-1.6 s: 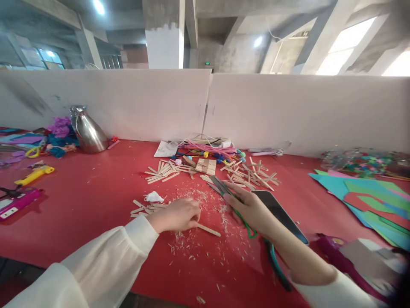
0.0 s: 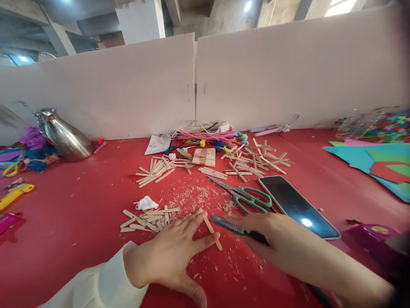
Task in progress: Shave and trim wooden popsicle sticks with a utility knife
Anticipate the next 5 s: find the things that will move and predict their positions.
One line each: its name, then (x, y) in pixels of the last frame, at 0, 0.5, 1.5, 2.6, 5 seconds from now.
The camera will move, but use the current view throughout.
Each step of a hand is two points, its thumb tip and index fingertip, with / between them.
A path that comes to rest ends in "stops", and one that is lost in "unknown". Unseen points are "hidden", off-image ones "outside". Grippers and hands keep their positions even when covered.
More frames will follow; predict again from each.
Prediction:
green and black utility knife: (240, 230) (238, 236) hidden (234, 238) (232, 234)

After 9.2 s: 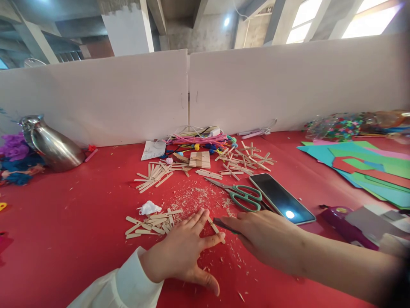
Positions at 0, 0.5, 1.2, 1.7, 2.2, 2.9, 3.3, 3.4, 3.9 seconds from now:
green and black utility knife: (233, 230) (231, 226) (232, 228) (225, 225) (235, 227) stops
right hand: (245, 234)/(219, 223) (242, 229)/(220, 226) (244, 232)/(218, 221) (260, 249)/(220, 226) (239, 233)/(225, 237) (238, 230)/(217, 223) (240, 229)/(219, 223) (243, 231)/(218, 221) (238, 233)/(226, 238)

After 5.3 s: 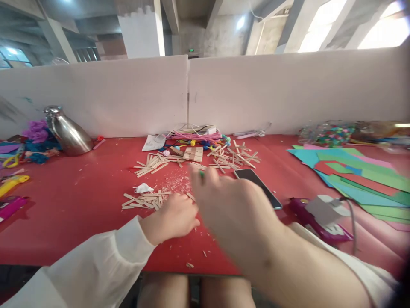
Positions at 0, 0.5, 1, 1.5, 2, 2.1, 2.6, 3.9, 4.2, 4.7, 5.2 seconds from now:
green and black utility knife: hidden hidden (208, 182) (216, 200) (216, 203) (215, 204) (215, 206) (214, 206) (215, 208) (213, 207) (210, 205)

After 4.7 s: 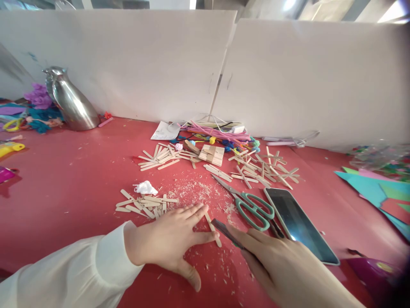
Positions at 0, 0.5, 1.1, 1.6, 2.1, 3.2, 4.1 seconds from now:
green and black utility knife: (238, 243) (230, 234) (234, 242) (238, 241) (230, 237) (237, 241) (236, 241)
left hand: (203, 303)/(220, 234) outside/(220, 233) outside/(219, 234) outside/(220, 235) (200, 307)/(219, 233) (204, 302)/(218, 236) (203, 302)/(218, 235)
right hand: (253, 247)/(219, 223) (248, 255)/(220, 237) (236, 243)/(219, 227) (241, 243)/(218, 220) (253, 256)/(219, 233) (238, 245)/(219, 221) (238, 242)/(218, 220)

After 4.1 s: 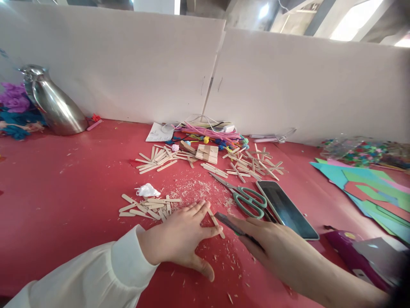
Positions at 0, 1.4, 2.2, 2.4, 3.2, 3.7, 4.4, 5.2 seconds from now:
wooden popsicle stick: (216, 222) (216, 222) (217, 223) (212, 222) (213, 196) (218, 209) (220, 222) (210, 208)
green and black utility knife: (240, 231) (239, 231) (240, 228) (240, 221) (240, 185) (232, 189) (224, 200) (234, 193)
left hand: (217, 289)/(222, 228) (217, 288)/(223, 225) (218, 287)/(223, 230) (216, 256)/(217, 224) (217, 201)/(211, 208) (219, 216)/(216, 218) (226, 215)/(220, 217) (214, 196)/(209, 210)
right hand: (242, 231)/(222, 214) (245, 231)/(220, 214) (237, 234)/(222, 218) (240, 227)/(223, 209) (231, 191)/(234, 194) (225, 200)/(228, 197) (224, 207)/(223, 205) (229, 202)/(231, 202)

